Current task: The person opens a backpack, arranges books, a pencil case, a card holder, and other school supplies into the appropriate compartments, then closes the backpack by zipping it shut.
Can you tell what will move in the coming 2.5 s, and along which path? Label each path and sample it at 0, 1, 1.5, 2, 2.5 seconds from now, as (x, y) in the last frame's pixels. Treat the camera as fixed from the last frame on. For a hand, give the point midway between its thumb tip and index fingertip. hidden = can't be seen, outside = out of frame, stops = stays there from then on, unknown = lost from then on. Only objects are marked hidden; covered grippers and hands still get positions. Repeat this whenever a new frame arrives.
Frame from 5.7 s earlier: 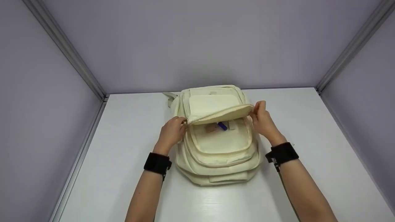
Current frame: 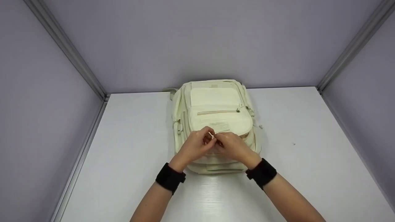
right hand: (215, 143) (229, 143) (245, 138) (255, 128) (254, 117)

